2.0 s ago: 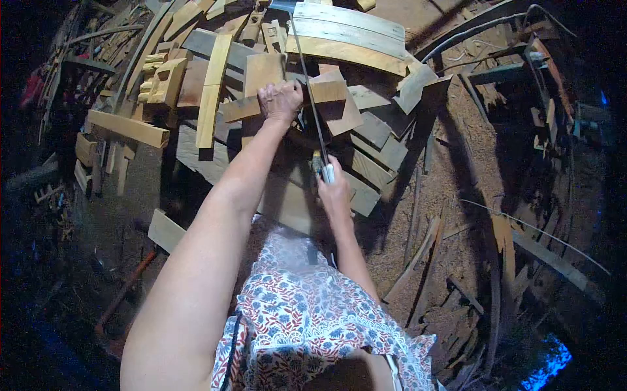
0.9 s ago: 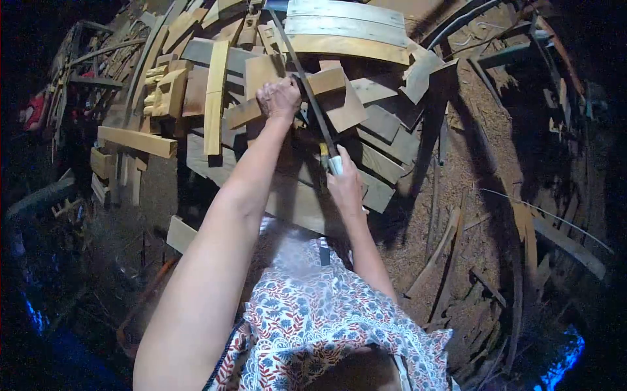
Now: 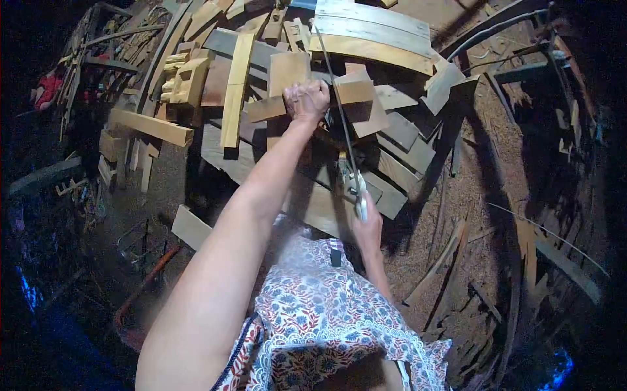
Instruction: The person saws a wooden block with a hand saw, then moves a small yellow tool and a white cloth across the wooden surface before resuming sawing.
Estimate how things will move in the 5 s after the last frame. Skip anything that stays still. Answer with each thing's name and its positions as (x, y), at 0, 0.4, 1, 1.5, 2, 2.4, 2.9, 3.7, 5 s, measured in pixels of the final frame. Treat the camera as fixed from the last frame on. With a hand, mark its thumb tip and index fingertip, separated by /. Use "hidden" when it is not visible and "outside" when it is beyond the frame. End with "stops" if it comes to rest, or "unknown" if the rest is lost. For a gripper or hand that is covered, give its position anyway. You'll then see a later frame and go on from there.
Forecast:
hand saw with pale handle: (344, 123) (346, 148) (342, 133) (344, 127) (345, 125) (350, 156) (348, 155) (337, 102) (337, 112)
right hand: (356, 210)/(367, 190) (353, 236)/(365, 217) (360, 222)/(370, 202) (359, 213)/(371, 190) (364, 205)/(372, 185) (368, 246)/(377, 225) (368, 245)/(376, 226) (354, 181)/(365, 158) (360, 206)/(369, 181)

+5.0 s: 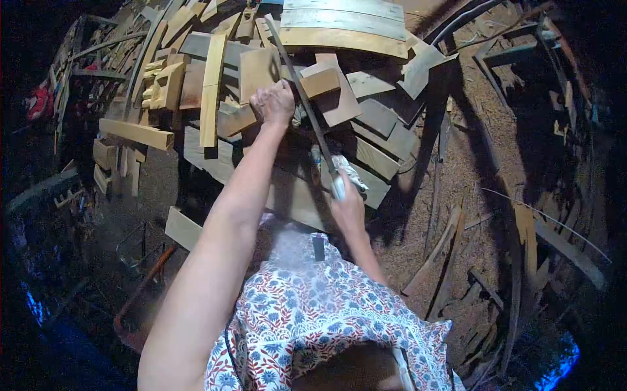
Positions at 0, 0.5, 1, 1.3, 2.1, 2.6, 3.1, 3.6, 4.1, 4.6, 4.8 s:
hand saw with pale handle: (306, 104) (322, 130) (317, 123) (311, 112) (321, 135) (322, 136) (364, 100) (392, 165) (370, 178) (400, 141) (387, 140)
long brown wooden block: (278, 100) (278, 98) (275, 100) (278, 96) (278, 99) (278, 101) (279, 100) (265, 110) stops
left hand: (283, 82)/(281, 93) (283, 81)/(280, 89) (278, 79)/(275, 91) (279, 79)/(276, 87) (278, 81)/(279, 93) (280, 83)/(280, 93) (284, 83)/(278, 86) (277, 85)/(290, 55) outside/(425, 373) (428, 380)/(450, 360) (283, 131)/(288, 118)
right hand: (336, 197)/(343, 171) (354, 216)/(358, 189) (351, 215)/(355, 192) (335, 186)/(342, 161) (355, 223)/(357, 200) (351, 227)/(355, 204) (361, 211)/(375, 185) (363, 258)/(376, 249) (398, 309)/(410, 314) (381, 241)/(395, 229) (371, 242)/(385, 229)

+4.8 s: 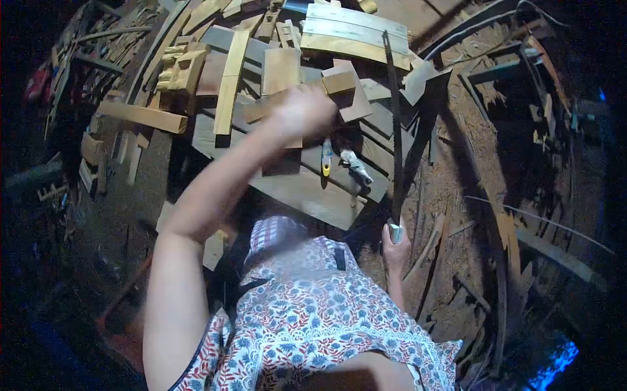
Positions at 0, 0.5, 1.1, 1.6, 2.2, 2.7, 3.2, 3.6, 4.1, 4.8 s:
hand saw with pale handle: (397, 135) (373, 120) (343, 120) (341, 128) (341, 135) (340, 134) (342, 126) (363, 104) (339, 160) (339, 168)
left hand: (314, 117)/(320, 106) (316, 108)/(310, 87) (309, 87)/(309, 79) (308, 89)/(299, 82) (304, 87)/(302, 82) (315, 93)/(306, 80) (308, 88)/(307, 84) stops
right hand: (383, 227)/(395, 214) (361, 225)/(375, 209) (361, 210)/(369, 189) (365, 214)/(372, 192) (356, 218)/(365, 200) (351, 222)/(361, 205) (348, 199)/(358, 184) (359, 186)/(373, 162) (349, 245)/(360, 226) (353, 257)/(363, 237)

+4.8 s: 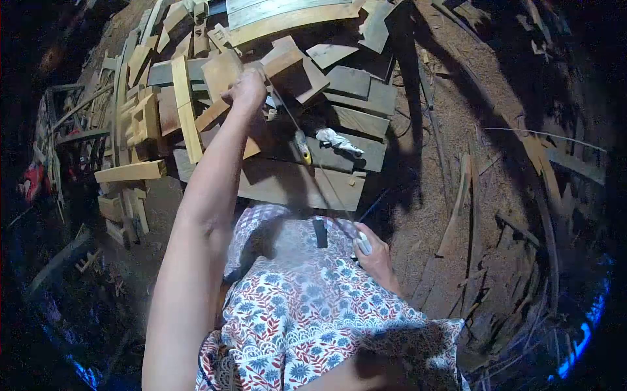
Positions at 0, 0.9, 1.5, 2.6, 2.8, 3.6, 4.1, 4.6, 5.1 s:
hand saw with pale handle: (312, 154) (304, 131) (312, 139) (295, 112) (304, 122) (294, 111) (281, 97) (286, 101) (290, 102)
right hand: (356, 245)/(360, 221) (351, 222)/(354, 201) (355, 223)/(357, 203) (344, 196)/(346, 178) (354, 212)/(355, 192) (344, 196)/(345, 175) (337, 173)/(336, 153) (343, 179)/(341, 157) (352, 186)/(350, 164)

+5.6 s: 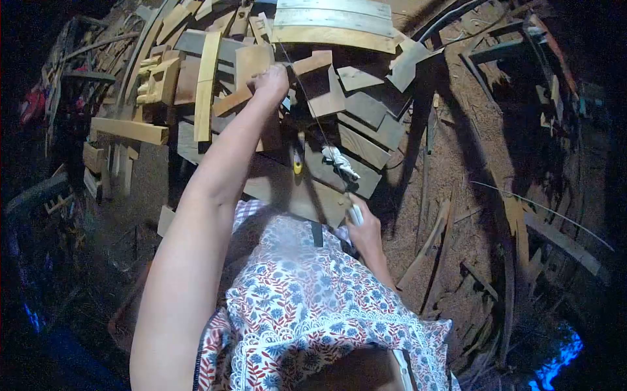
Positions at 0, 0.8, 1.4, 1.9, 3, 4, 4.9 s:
hand saw with pale handle: (316, 119) (339, 113) (346, 127) (333, 129) (311, 159) (305, 154) (299, 140)
long brown wooden block: (273, 82) (273, 82) (272, 91) stops
left hand: (277, 77)/(275, 72) (279, 78)/(278, 74) (278, 90)/(280, 83) (279, 98)/(279, 77) (282, 90)/(280, 77) stops
right hand: (349, 216)/(353, 195) (351, 225)/(359, 204) (360, 235)/(369, 212) (344, 228)/(355, 209) (319, 241)/(328, 222) (314, 243)/(325, 219) (313, 223)/(322, 199)

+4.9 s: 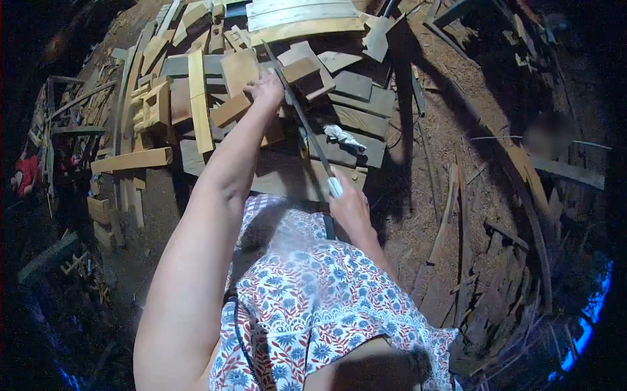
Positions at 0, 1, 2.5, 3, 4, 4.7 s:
hand saw with pale handle: (301, 117) (297, 109) (288, 89) (295, 100) (316, 131) (283, 82)
left hand: (274, 83)/(269, 74) (271, 71)/(268, 83) (265, 73)/(263, 85) stops
right hand: (334, 194)/(337, 168) (326, 188)/(329, 166) (330, 169)/(327, 145) (330, 169)/(331, 148) (356, 207)/(352, 184) (324, 148)/(320, 121)

